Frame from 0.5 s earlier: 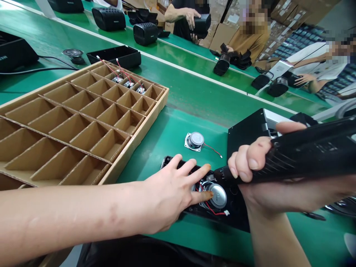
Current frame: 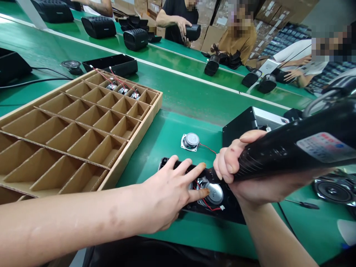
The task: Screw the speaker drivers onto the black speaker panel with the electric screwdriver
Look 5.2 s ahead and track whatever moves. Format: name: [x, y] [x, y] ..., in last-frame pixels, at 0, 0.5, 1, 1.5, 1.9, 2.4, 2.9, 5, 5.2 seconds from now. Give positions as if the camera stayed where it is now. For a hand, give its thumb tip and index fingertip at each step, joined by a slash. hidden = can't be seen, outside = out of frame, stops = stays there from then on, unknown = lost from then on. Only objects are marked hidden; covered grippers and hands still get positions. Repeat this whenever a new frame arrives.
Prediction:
black electric screwdriver: [292, 148] outside outside outside outside [294, 128] [285, 133] hidden hidden
black speaker panel with two drivers: [201, 191] [200, 190] [200, 192] [199, 191] [200, 191] [198, 191] [198, 190] [208, 195] [206, 195]
left hand: [178, 217]/[211, 190] [175, 218]/[209, 191] [166, 204]/[207, 180] [155, 203]/[190, 183] [163, 203]/[190, 184] [165, 205]/[188, 183] [164, 207]/[189, 184] [165, 216]/[189, 191] [161, 216]/[189, 191]

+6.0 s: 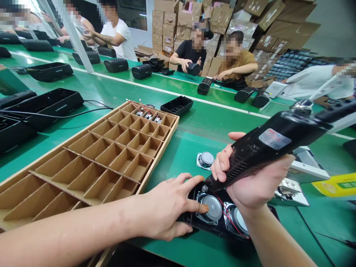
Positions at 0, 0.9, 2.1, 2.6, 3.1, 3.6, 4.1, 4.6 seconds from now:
black electric screwdriver: [259, 148] [241, 156] outside hidden outside outside outside outside
black speaker panel with two drivers: [224, 215] [225, 214] [218, 203] stops
left hand: [187, 234]/[210, 211] [190, 232]/[211, 210] [233, 247]/[240, 209] [215, 203]/[234, 215] [216, 210]/[235, 218] stops
right hand: [307, 150]/[230, 137] [284, 165]/[216, 149] unknown

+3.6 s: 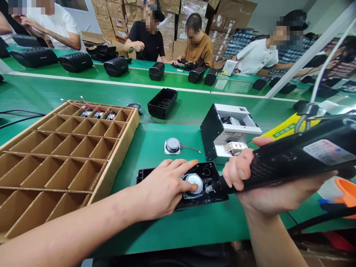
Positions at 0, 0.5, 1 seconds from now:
black electric screwdriver: [292, 158] [289, 174] [292, 168]
right hand: outside/[259, 141] outside/[248, 158] outside/[254, 153]

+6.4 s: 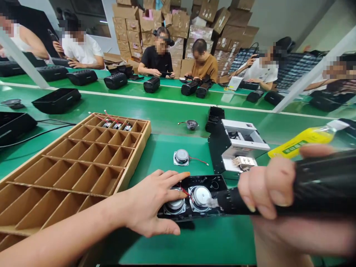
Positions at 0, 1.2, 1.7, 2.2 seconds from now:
left hand: [180, 238]/[188, 197] [178, 235]/[188, 201] [177, 236]/[188, 203] [166, 228]/[184, 194]

